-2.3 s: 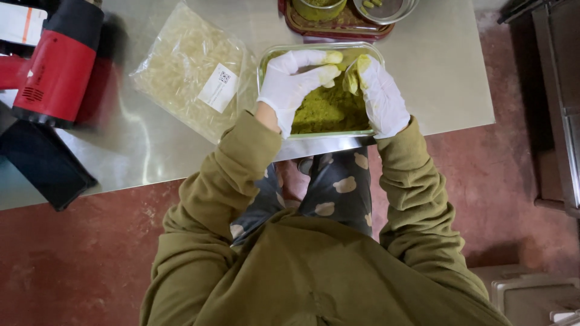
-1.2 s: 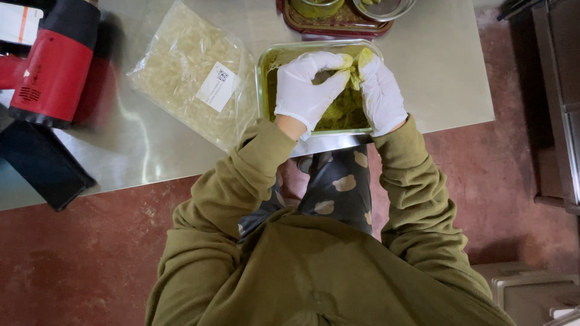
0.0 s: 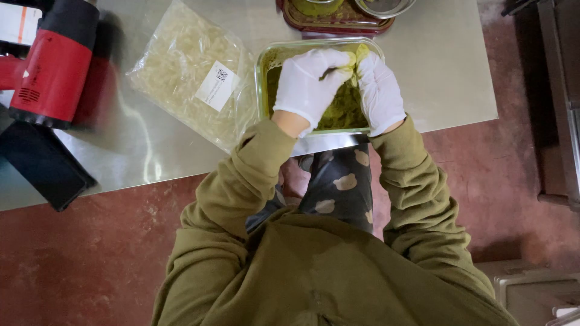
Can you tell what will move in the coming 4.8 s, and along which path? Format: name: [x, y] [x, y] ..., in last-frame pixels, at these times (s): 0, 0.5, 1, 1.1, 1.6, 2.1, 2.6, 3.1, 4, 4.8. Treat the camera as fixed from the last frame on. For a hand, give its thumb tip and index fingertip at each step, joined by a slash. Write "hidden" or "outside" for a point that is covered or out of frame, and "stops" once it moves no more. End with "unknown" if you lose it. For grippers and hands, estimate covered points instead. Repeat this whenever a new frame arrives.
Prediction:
small two-piece capsule: [353, 66] [343, 67] [345, 71] [345, 71] [346, 68] [326, 71] hidden hidden [335, 70] [335, 74]
left hand: [347, 73]/[352, 60] [331, 73]/[339, 59] [337, 77]/[343, 68] [336, 78]/[344, 70] [339, 74]/[344, 62] [322, 74]/[329, 68] [299, 97]/[298, 96] [296, 118]/[303, 112] [329, 82]/[327, 67] [327, 82]/[326, 72]
right hand: [362, 56]/[346, 55] [356, 64]/[346, 65] [353, 59]/[336, 63] [353, 57]/[335, 57] [356, 63]/[344, 57] [352, 60]/[346, 70] [337, 70]/[352, 73] [330, 82]/[341, 76] [350, 68]/[338, 83] [343, 71]/[335, 81]

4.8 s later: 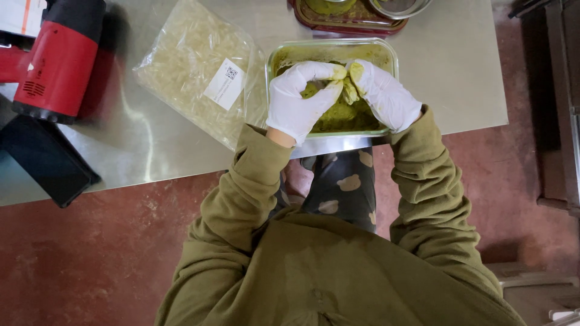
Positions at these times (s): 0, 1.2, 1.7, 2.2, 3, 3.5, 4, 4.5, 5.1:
small two-piece capsule: [346, 76] [348, 78] [347, 75] [344, 72] [349, 72] [348, 73] [349, 72] [347, 71] [343, 62]
left hand: [338, 84]/[338, 73] [351, 92]/[346, 67] [345, 84]/[341, 72] [343, 86]/[343, 57] [334, 71]/[344, 55] [333, 69]/[342, 57] [331, 73]/[345, 60] [327, 75]/[342, 53] [328, 65]/[319, 36]
right hand: [355, 73]/[345, 83] [357, 75]/[341, 63] [351, 81]/[340, 81] [349, 77]/[352, 88] [349, 80]/[339, 82] [347, 81]/[336, 80] [343, 83]/[339, 83] [340, 80]/[336, 79] [339, 66]/[352, 68]

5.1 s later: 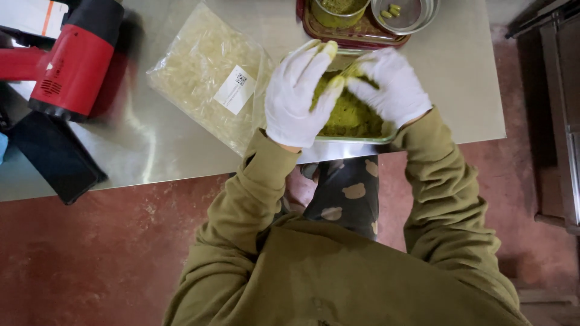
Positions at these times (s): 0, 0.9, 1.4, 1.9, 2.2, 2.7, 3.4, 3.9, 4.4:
small two-piece capsule: hidden hidden hidden hidden [252, 120] [341, 90] [337, 91] [329, 94] [319, 116]
left hand: [337, 76]/[330, 49] [229, 117]/[232, 102] [268, 133]/[263, 132] [273, 133]/[263, 131] [267, 122]/[259, 112] [344, 94]/[344, 84] [338, 96]/[336, 86] [326, 97]/[331, 91] [308, 115]/[314, 117]
right hand: [345, 78]/[357, 80] [351, 58]/[366, 76] [326, 94]/[331, 88] [324, 96]/[330, 90] [327, 94]/[335, 96] [343, 82]/[342, 88] [338, 84]/[341, 93] [355, 76]/[355, 66] [358, 71]/[361, 55]

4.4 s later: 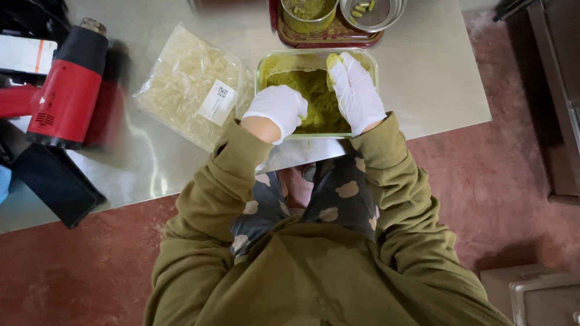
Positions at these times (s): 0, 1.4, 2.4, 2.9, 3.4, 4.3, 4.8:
small two-piece capsule: [303, 118] hidden hidden hidden hidden [323, 83] [318, 74]
left hand: [292, 118]/[299, 119] [331, 121]/[334, 120] [338, 101]/[340, 101] [336, 116]/[339, 117] [342, 113]/[344, 112] [322, 90]/[327, 80] [316, 81]/[315, 68]
right hand: [334, 70]/[336, 54] [345, 58]/[341, 55] [361, 63]/[380, 42] [376, 55]/[380, 38] [368, 48]/[358, 61] [356, 47]/[346, 70] [340, 68]/[337, 92]

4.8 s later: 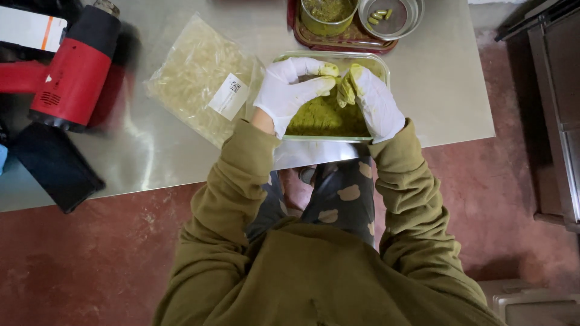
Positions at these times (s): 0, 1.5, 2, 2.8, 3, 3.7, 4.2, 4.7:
small two-piece capsule: [335, 77] [346, 90] [345, 88] [344, 82] [343, 81] [342, 77] [343, 75] [343, 80]
left hand: [333, 83]/[333, 71] [346, 97]/[341, 88] [345, 92]/[342, 85] [339, 89]/[341, 79] [338, 88]/[340, 83] [341, 86]/[337, 68] [333, 84]/[341, 69] [336, 87]/[339, 77]
right hand: [357, 72]/[350, 96] [349, 72]/[337, 83] [349, 74]/[342, 86] [352, 73]/[341, 75] [352, 76]/[344, 67] [350, 77]/[342, 73] [352, 74]/[340, 72] [349, 77]/[341, 67]

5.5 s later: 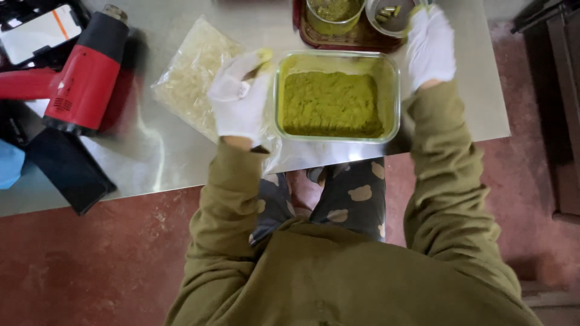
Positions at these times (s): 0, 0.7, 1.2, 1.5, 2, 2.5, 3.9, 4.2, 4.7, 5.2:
small two-piece capsule: hidden hidden hidden hidden [319, 89] [330, 90] [325, 123] [332, 116] hidden hidden
left hand: [271, 71]/[267, 57] [270, 134]/[262, 139] [266, 122]/[260, 123] [270, 140]/[258, 133] [329, 97]/[320, 85] [347, 96]/[342, 86] [317, 123]/[326, 127] [329, 120]/[335, 122] [345, 115]/[350, 112] [351, 110]/[346, 108]
right hand: [419, 35]/[415, 17] [368, 61]/[385, 71] [348, 88]/[357, 85] [350, 93]/[356, 88] [344, 91]/[348, 89] [350, 90]/[349, 92] [377, 62]/[369, 71] [384, 60]/[374, 71] stops

